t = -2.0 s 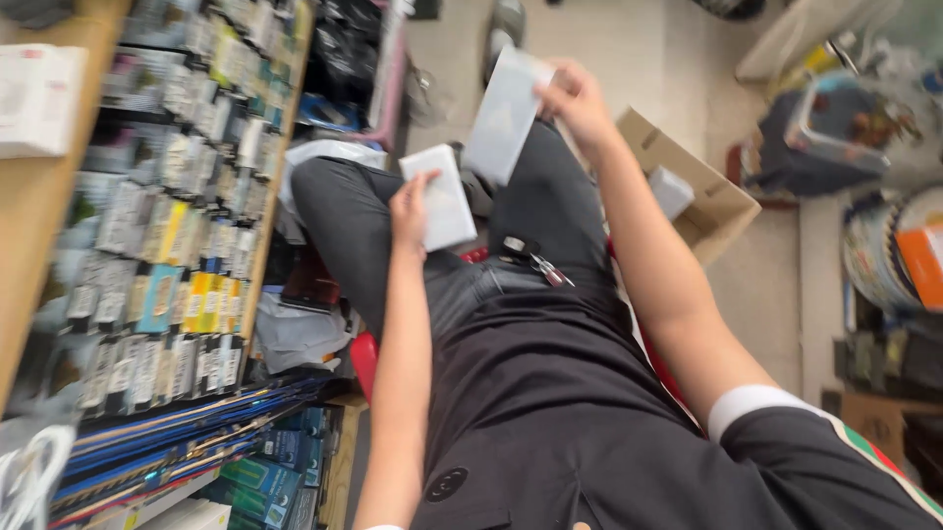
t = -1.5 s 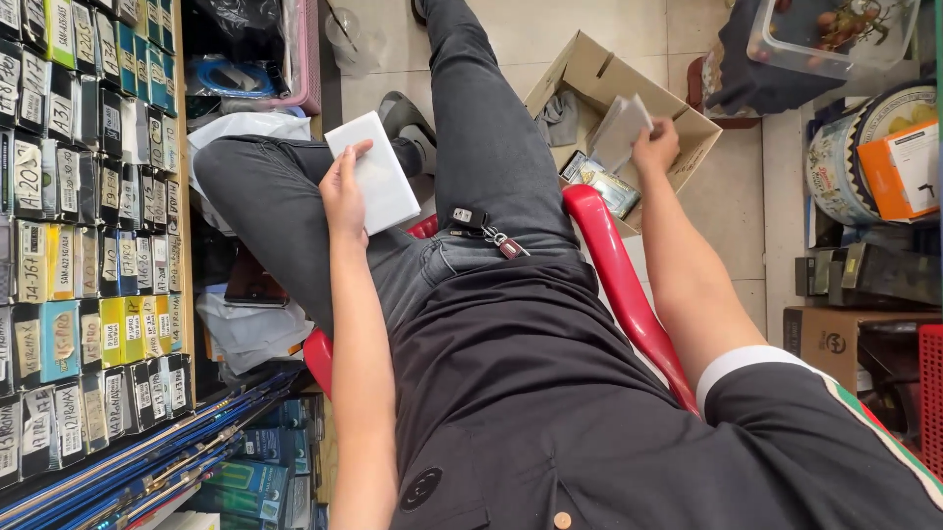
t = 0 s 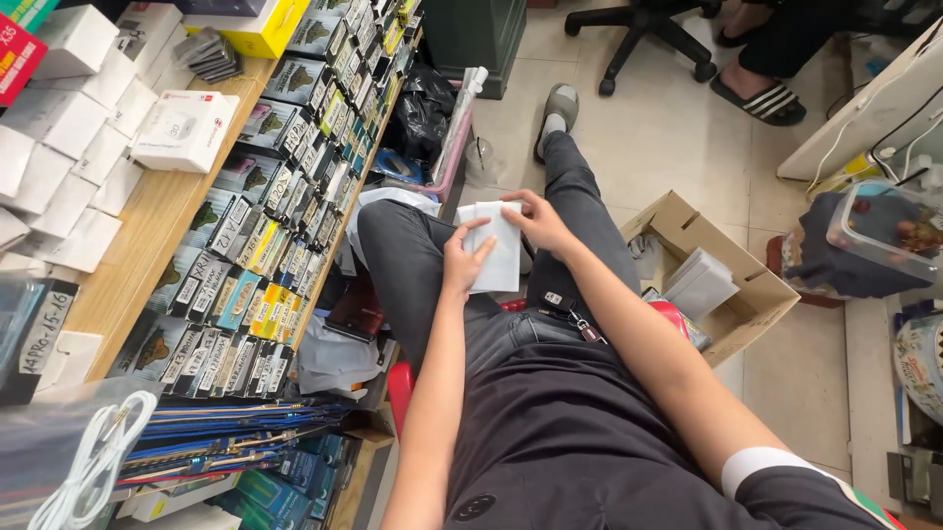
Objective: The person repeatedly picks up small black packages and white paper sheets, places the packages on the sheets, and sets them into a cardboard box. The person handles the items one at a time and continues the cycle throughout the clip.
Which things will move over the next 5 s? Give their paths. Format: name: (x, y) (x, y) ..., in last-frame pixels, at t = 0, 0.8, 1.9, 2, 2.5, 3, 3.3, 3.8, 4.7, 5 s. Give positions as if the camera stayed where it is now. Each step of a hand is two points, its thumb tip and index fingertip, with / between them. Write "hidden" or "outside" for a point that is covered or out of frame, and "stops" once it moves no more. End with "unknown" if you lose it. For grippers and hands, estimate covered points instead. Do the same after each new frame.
stack of white paper sleeves: (492, 247) (502, 256) (498, 262) stops
black screen protector with gold logo: hidden hidden (527, 193) (521, 198) (510, 201) (509, 202) (522, 209) (513, 200) stops
left hand: (496, 237)/(490, 217) (505, 237)/(507, 238) (494, 232)/(499, 238) (498, 232)/(501, 239) (490, 230)/(495, 240) (488, 232)/(492, 240) (503, 236)/(504, 245) stops
right hand: (503, 209)/(503, 198) (521, 205)/(521, 211) (553, 178)/(554, 192) (542, 183)/(546, 197) (522, 197)/(519, 169) (504, 216)/(493, 202) (536, 185)/(548, 156) (501, 248)/(483, 223) (503, 231)/(491, 208) (524, 202)/(535, 167)

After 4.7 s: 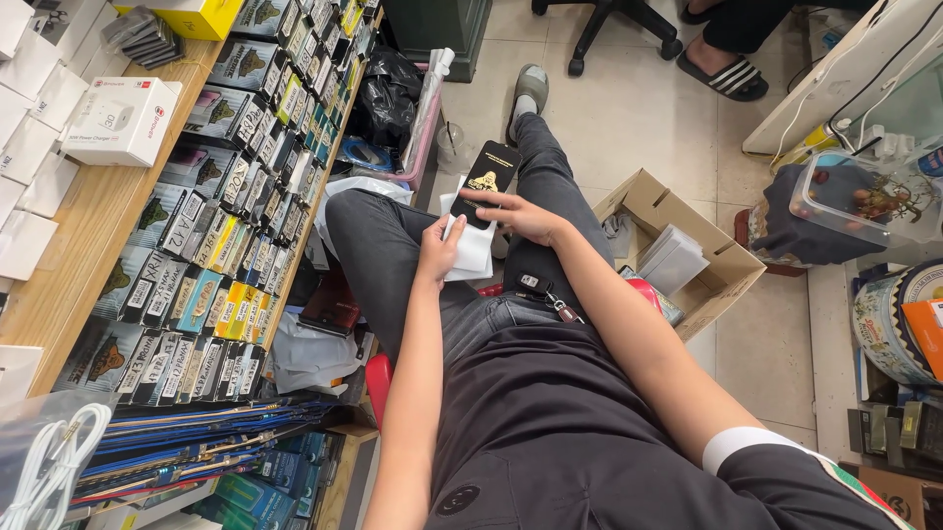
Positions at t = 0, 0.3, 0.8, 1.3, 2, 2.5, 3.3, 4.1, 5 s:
right hand: (476, 213)/(463, 190) (496, 183)/(506, 146) (481, 196)/(474, 171) (472, 225)/(457, 190) (491, 186)/(484, 167) (476, 220)/(462, 182) (481, 204)/(474, 171) (485, 199)/(483, 160) (490, 190)/(494, 152)

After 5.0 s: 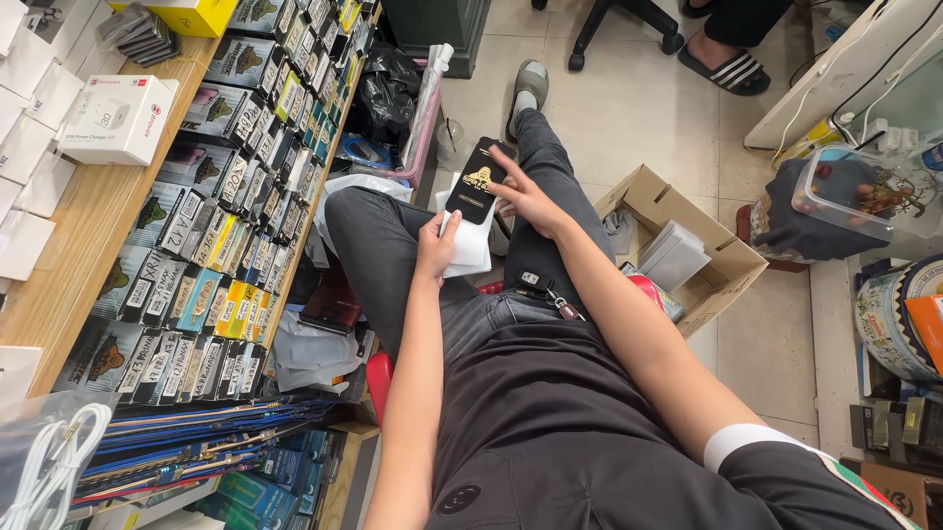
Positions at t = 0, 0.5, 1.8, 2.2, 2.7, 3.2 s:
right hand: (489, 187)/(493, 148) (473, 218)/(462, 215) (487, 185)/(485, 153) (473, 221)/(461, 186) (488, 185)/(488, 151) (475, 231)/(455, 204)

